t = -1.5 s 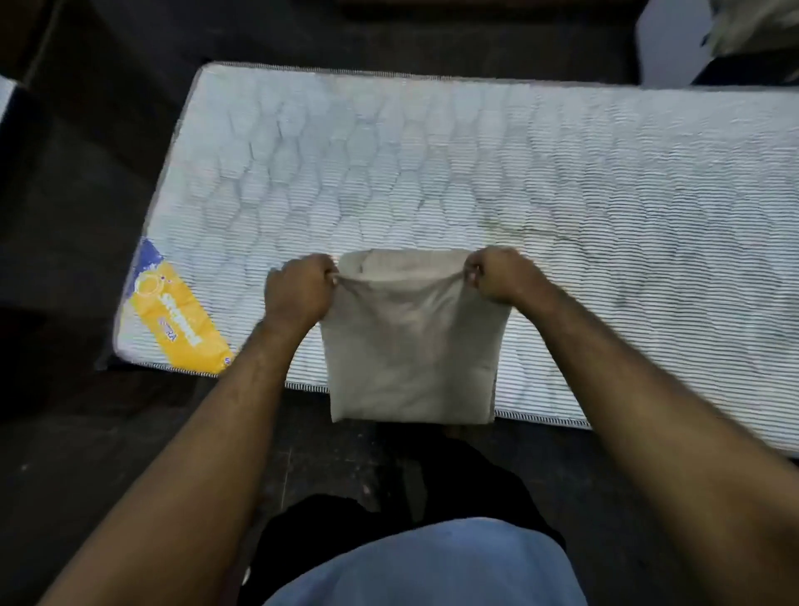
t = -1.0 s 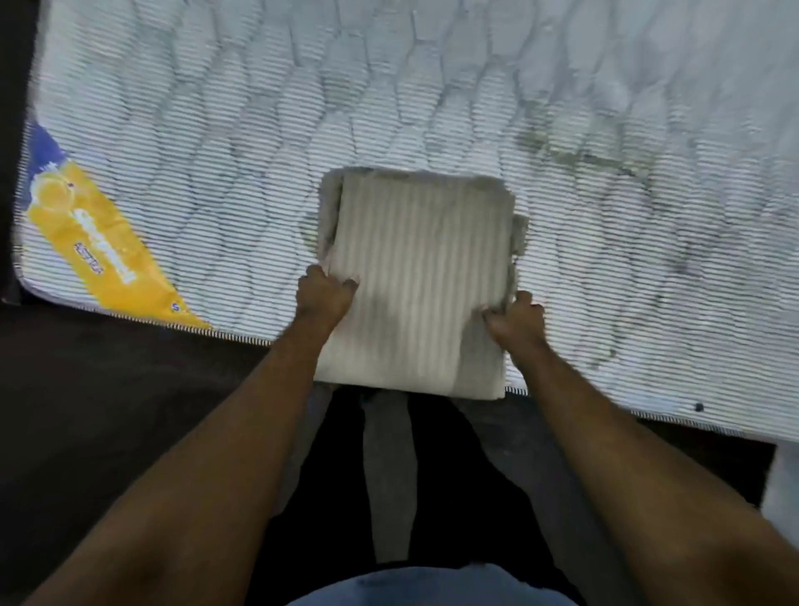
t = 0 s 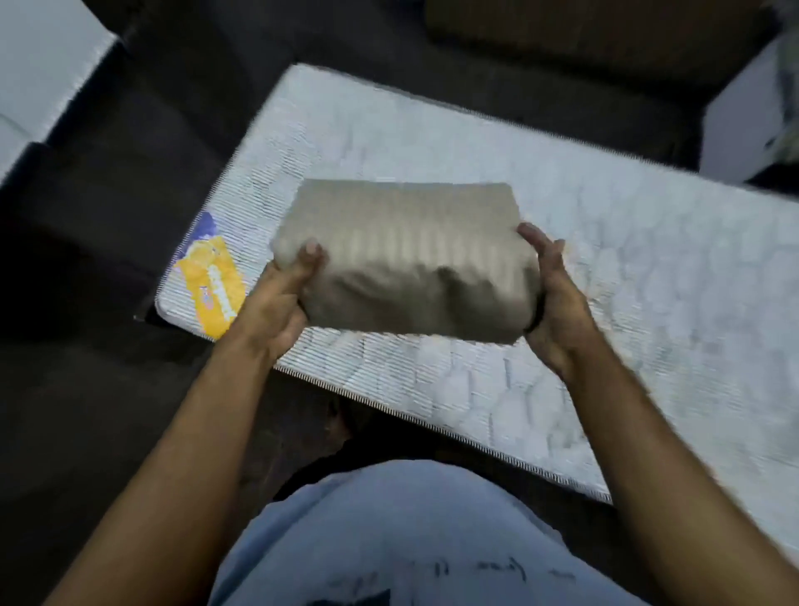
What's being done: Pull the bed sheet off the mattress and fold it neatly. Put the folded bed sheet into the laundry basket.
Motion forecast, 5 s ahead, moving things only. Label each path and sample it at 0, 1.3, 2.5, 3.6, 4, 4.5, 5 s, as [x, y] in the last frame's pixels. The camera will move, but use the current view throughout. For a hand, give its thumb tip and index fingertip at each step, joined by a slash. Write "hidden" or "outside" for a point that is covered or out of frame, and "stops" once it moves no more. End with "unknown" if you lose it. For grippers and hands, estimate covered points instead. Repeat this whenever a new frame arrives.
beige striped bed sheet: [409, 260] outside outside outside outside outside outside
left hand: [318, 246]/[334, 238] outside outside outside outside outside outside
right hand: [540, 240]/[513, 231] outside outside outside outside outside outside

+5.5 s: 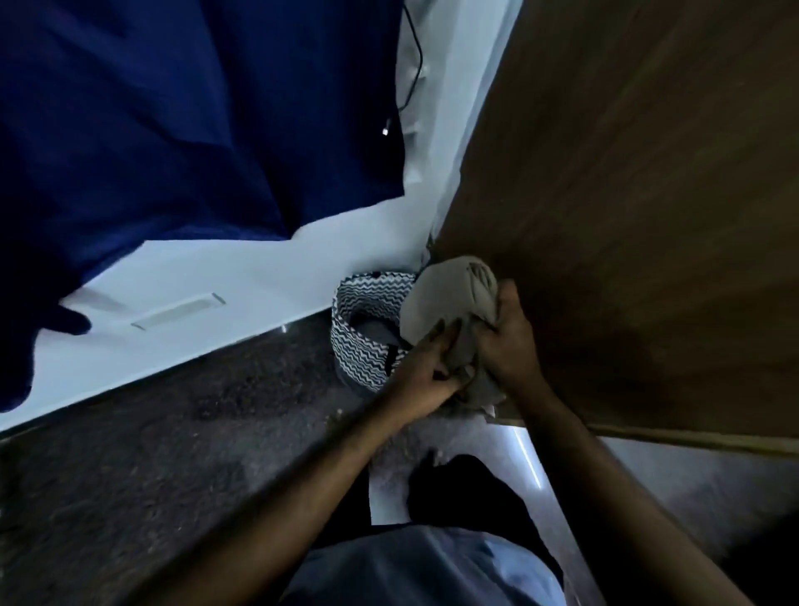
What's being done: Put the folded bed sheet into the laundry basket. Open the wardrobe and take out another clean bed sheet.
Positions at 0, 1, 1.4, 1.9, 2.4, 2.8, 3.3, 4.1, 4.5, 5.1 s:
beige striped bed sheet: [452, 319] [407, 314] [375, 333] [389, 331] [410, 343] [410, 343] [410, 343] hidden hidden hidden
wooden wardrobe door with metal handle: [774, 364] [774, 364] [774, 364] [774, 364] [774, 364] [774, 364] [774, 364] [774, 364] [774, 364] outside
left hand: [478, 366]/[456, 322] [382, 360]/[381, 348] [364, 327]/[361, 351] [385, 321]/[379, 329] [413, 288]/[403, 287] [529, 315]/[522, 281] outside outside outside outside
right hand: [473, 320]/[484, 290] [419, 304]/[420, 286] [404, 317]/[414, 305] [403, 322]/[409, 314] [429, 301]/[440, 290] [527, 358]/[538, 326] outside outside outside outside

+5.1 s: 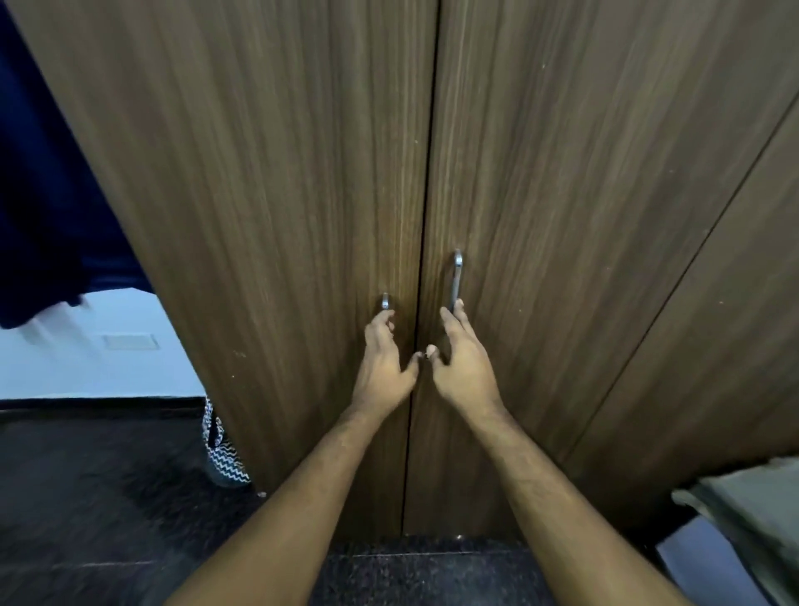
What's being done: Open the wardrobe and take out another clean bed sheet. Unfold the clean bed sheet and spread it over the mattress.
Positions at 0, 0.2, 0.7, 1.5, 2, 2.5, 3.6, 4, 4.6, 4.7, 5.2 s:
clean beige bed sheet: hidden hidden [328, 239] [328, 239] [328, 239] [296, 230] [320, 338] [506, 428] outside outside hidden
wooden wardrobe door with metal handle: [281, 237] [283, 250] [259, 294] [44, 378] outside stops
left hand: [416, 356]/[391, 310] [407, 357]/[393, 296] [384, 434]/[322, 394] [254, 508]/[146, 520] [246, 336]/[202, 300] [287, 274]/[273, 240] [292, 327]/[315, 340] [463, 395]/[492, 418] outside unknown
right hand: [431, 347]/[445, 307] [425, 352]/[431, 318] [410, 390]/[366, 371] [353, 385]/[332, 374] [287, 307]/[275, 289] [298, 268]/[306, 241] [334, 351]/[343, 300] [538, 440]/[553, 398] unknown

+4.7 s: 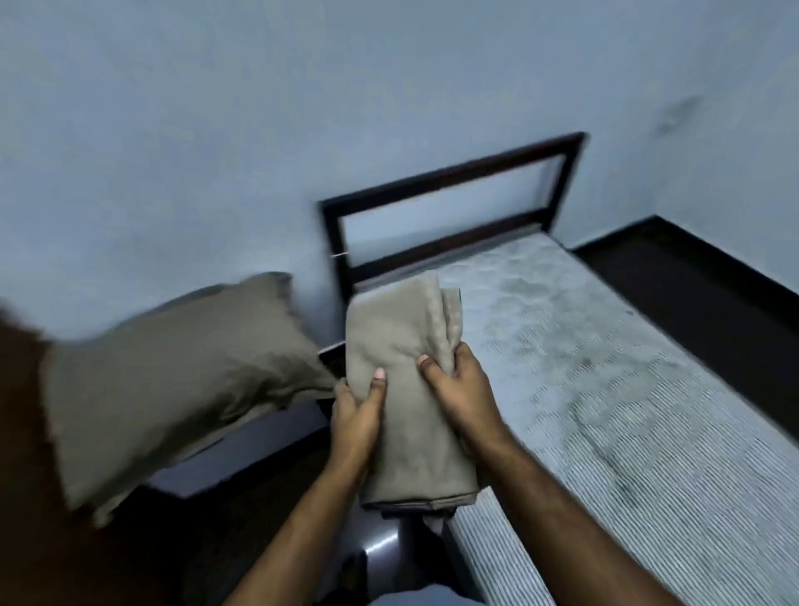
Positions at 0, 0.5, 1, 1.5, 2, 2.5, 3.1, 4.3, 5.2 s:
clean beige bed sheet: [411, 394] [553, 472] stops
left hand: [377, 365]/[368, 374] [567, 408]/[548, 388] [707, 590]/[708, 551] unknown
right hand: [420, 356]/[430, 352] [652, 465]/[692, 478] outside unknown

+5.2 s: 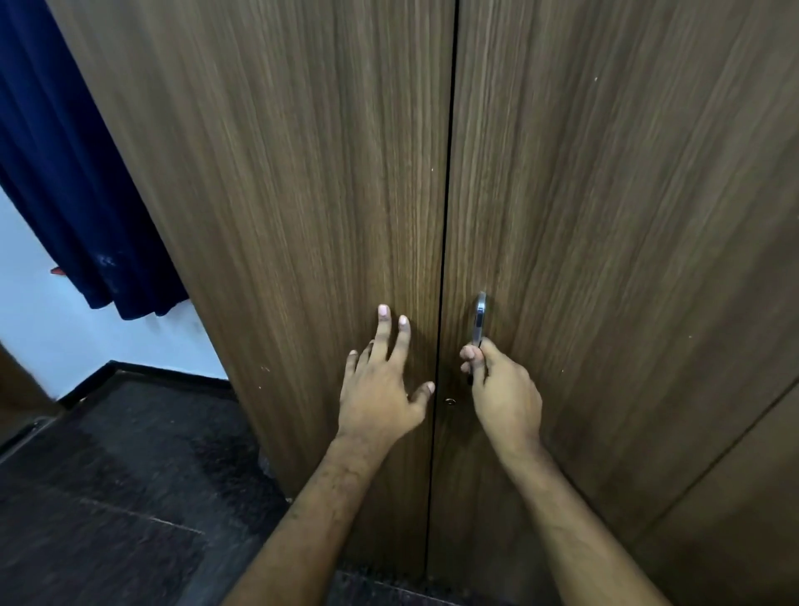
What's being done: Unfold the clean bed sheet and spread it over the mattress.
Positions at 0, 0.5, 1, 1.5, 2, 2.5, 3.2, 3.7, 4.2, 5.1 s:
wooden wardrobe door with metal handle: [300, 250] [326, 274] [326, 274] hidden hidden hidden hidden hidden hidden hidden
left hand: [431, 381]/[399, 315] [313, 434]/[283, 389] [101, 602]/[12, 593] unknown
right hand: [473, 349]/[466, 354] [343, 431]/[332, 412] [129, 559]/[105, 537] unknown

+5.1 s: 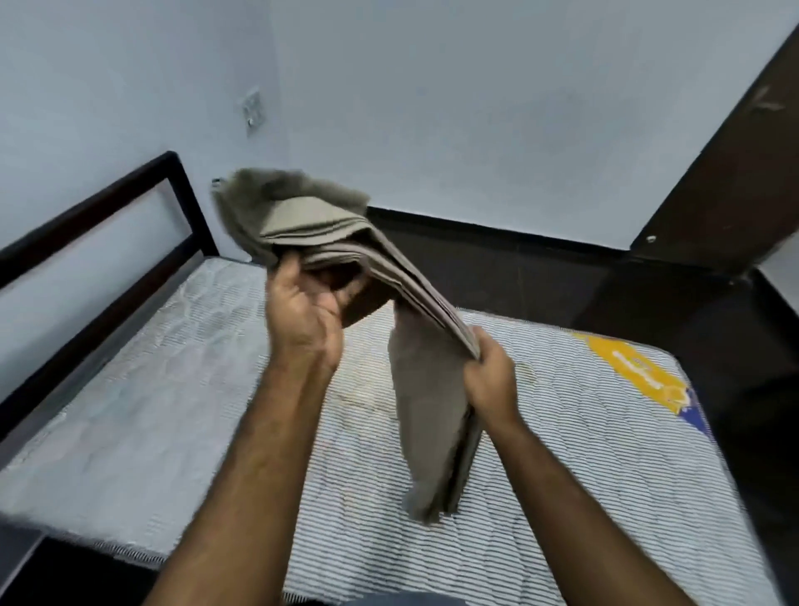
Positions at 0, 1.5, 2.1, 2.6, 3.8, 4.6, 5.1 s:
clean beige bed sheet: [397, 294] [487, 310] [463, 353] [421, 337] [448, 329] [439, 365] [464, 373]
left hand: [304, 248]/[312, 229] [492, 302]/[467, 286] [493, 229]/[505, 237] [417, 244]/[454, 254] [444, 235]/[430, 250] [473, 309]/[488, 302] [548, 271]/[537, 278]
right hand: [467, 363]/[452, 336] [519, 238]/[523, 228] [496, 252]/[456, 268] [487, 299]/[466, 287] [549, 220]/[536, 191] [578, 265]/[565, 240] [522, 270]/[535, 245]

